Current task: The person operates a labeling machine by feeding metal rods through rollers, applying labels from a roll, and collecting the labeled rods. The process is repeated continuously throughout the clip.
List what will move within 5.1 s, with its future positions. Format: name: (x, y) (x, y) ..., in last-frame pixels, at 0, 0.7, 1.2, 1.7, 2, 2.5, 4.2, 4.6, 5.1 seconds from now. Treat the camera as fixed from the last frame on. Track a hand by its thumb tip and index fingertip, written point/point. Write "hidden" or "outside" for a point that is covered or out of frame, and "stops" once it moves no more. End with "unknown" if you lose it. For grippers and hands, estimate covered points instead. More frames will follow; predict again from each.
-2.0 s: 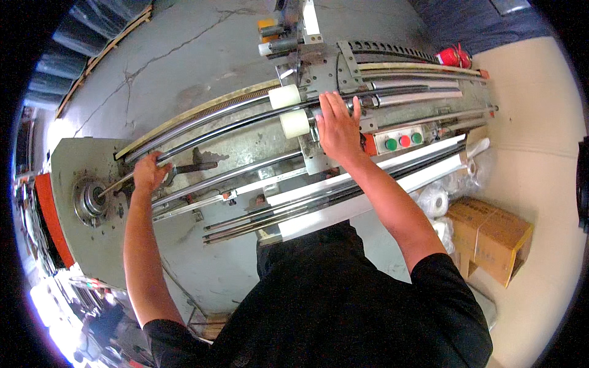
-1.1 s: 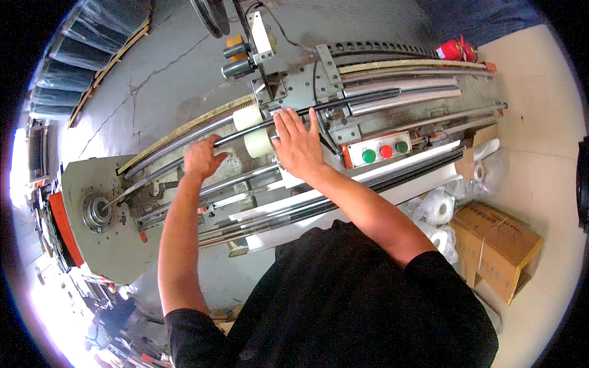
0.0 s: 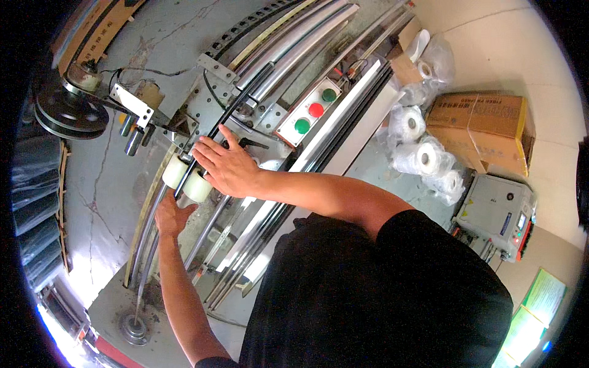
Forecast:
long black-wrapped metal rod: (182, 182) (178, 188) (169, 202) (158, 232) (160, 227) (163, 226) (171, 228) (161, 241) (163, 239)
left hand: (192, 209)/(176, 192) (153, 272)/(146, 266) (175, 231)/(159, 218) (188, 203)/(171, 193) (162, 257)/(145, 246) (168, 246)/(155, 236) (168, 250)/(159, 248) (195, 203)/(177, 191) (207, 189)/(190, 178)
right hand: (206, 178)/(196, 151) (204, 172)/(195, 147) (208, 166)/(199, 141) (214, 159)/(203, 138) (217, 158)/(206, 135) (222, 152)/(210, 130) (185, 135)/(189, 121) (176, 141)/(190, 140) (178, 141)/(192, 136)

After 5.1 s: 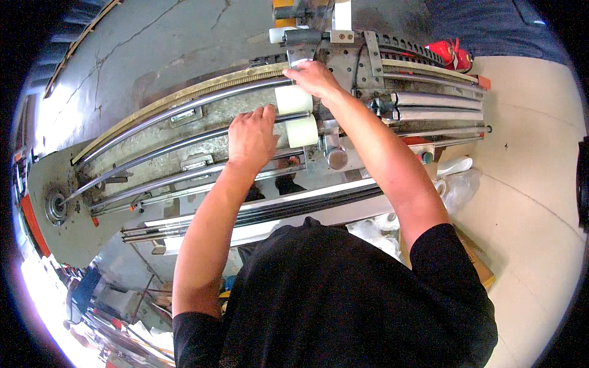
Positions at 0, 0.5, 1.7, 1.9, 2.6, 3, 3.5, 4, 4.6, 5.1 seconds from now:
long black-wrapped metal rod: (182, 144) (177, 145) (176, 140) (174, 141) (168, 143) (165, 143) (166, 147) (169, 149) stops
small white adhesive label: hidden hidden hidden hidden (338, 170) (295, 135) (296, 126) (300, 101) (300, 98) (301, 110)
left hand: (274, 137)/(270, 114) (273, 140)/(273, 108) (277, 141)/(277, 103) (280, 137)/(273, 97) (291, 113)/(279, 82) (294, 113)/(285, 104) (294, 118)/(291, 120) (290, 114)/(289, 118) (289, 114)/(277, 112) (288, 117)/(276, 115)
right hand: (283, 72)/(295, 81) (315, 85)/(310, 89) (347, 155)/(335, 139) (345, 153)/(336, 140) (330, 181)/(343, 174) (295, 134)/(312, 130) (295, 134)/(311, 129) (313, 93)/(305, 95) (321, 87)/(310, 95) (321, 98)/(308, 102)

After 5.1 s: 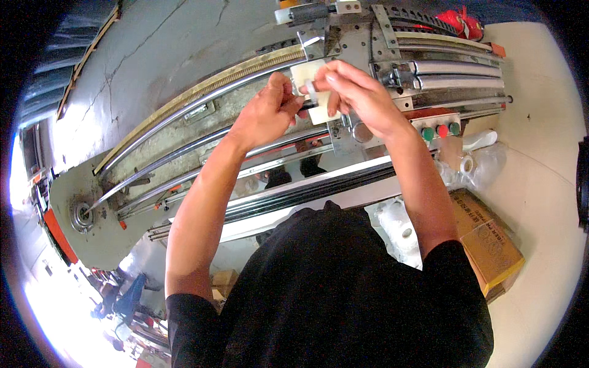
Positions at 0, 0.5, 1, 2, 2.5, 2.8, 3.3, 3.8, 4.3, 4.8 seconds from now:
long black-wrapped metal rod: (186, 149) (185, 147) (184, 136) (195, 149) (211, 140) (277, 159) (292, 189) (278, 185) stops
small white adhesive label: (310, 89) (317, 123) hidden hidden hidden hidden hidden hidden hidden hidden
left hand: (300, 98)/(287, 98) (310, 101)/(305, 106) (298, 100)/(291, 96) (276, 117)/(271, 104) (126, 175)/(130, 175) (188, 182)/(195, 181) (276, 196)/(279, 193) (279, 195)/(285, 196) (167, 232)/(167, 231) (151, 228)/(156, 232)
right hand: (329, 74)/(317, 81) (312, 112)/(308, 120) (359, 154)/(362, 140) (247, 142)/(243, 136) (269, 117)/(272, 127) (413, 131)/(402, 128) (440, 160)/(434, 158) (424, 153)/(421, 154) (295, 199)/(295, 195) (222, 229)/(221, 221)

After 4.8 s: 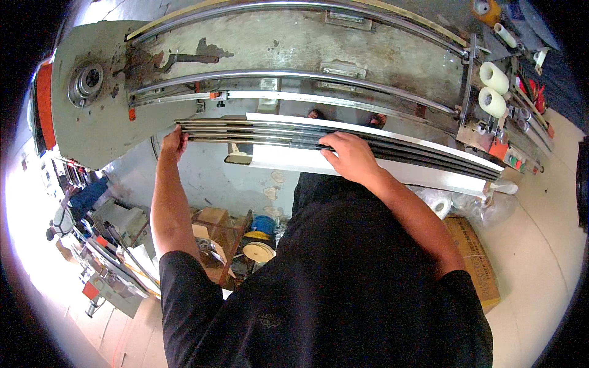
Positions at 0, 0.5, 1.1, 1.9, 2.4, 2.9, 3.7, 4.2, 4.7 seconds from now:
long black-wrapped metal rod: (336, 147) (346, 158) (474, 163) (515, 113) (505, 105) (496, 104) (497, 117) stops
clear wrapping tape strip: hidden hidden hidden hidden hidden (438, 21) (441, 44) (453, 57) (457, 55)
left hand: (178, 124)/(183, 132) (157, 145)/(161, 154) (226, 109)/(233, 111) (347, 28)/(341, 30) (323, 26)/(308, 20) (448, 31)/(440, 18) (438, 68)/(436, 65) (458, 91)/(448, 80) (458, 73)/(448, 59)
right hand: (323, 152)/(323, 142) (304, 163)/(306, 154) (452, 156)/(452, 150) (504, 110)/(507, 103) (500, 103)/(501, 97) (499, 106)/(501, 99) (497, 122)/(504, 112) stops

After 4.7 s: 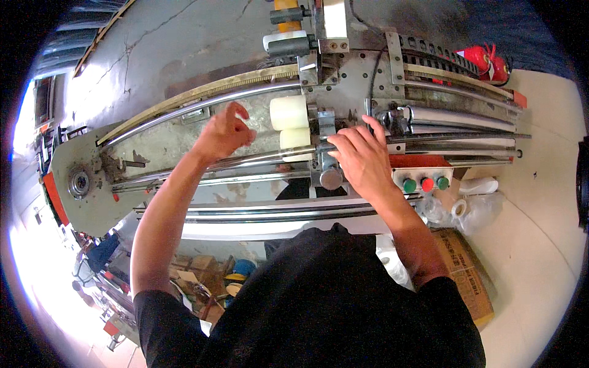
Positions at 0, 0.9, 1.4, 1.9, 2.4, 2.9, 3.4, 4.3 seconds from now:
long black-wrapped metal rod: (331, 147) (332, 149) (334, 143) (333, 142) (336, 142) (337, 143) (334, 140) (352, 125)
clear wrapping tape strip: (267, 103) (284, 107) (290, 104) (288, 99) (288, 91) stops
left hand: (252, 132)/(245, 121) (277, 137)/(264, 126) (300, 162)/(282, 144) (294, 153)/(290, 139) (294, 153)/(286, 109) (285, 150)/(282, 116) (250, 154)/(245, 151) (295, 159)/(298, 119)
right hand: (335, 154)/(332, 139) (337, 159)/(335, 144) (336, 151)/(334, 137) (336, 147)/(335, 134) (337, 148)/(336, 135) (334, 152)/(337, 135) (338, 142)/(339, 130) (351, 133)/(350, 120)

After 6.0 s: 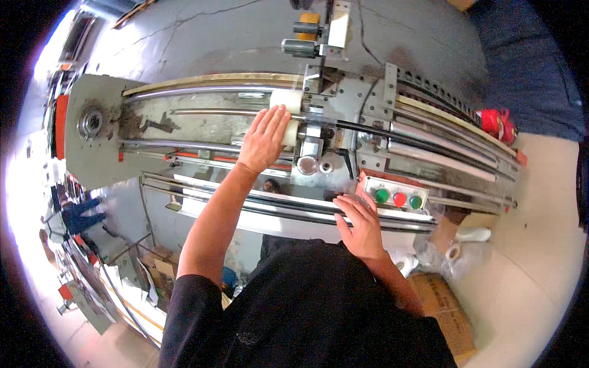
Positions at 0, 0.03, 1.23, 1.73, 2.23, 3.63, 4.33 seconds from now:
long black-wrapped metal rod: (350, 125) (349, 125) (274, 108) (264, 107) (267, 109) (248, 105) (238, 105)
left hand: (279, 138)/(287, 112) (278, 138)/(287, 113) (178, 123)/(181, 97) (179, 127)/(179, 105) (174, 115)/(173, 97) (179, 115)/(181, 100) (158, 113)/(159, 101)
right hand: (339, 216)/(338, 201) (338, 216)/(337, 201) (251, 209)/(247, 185) (450, 137)/(465, 136) (456, 146)/(468, 137) (390, 141)/(404, 121) (334, 133)/(345, 109)

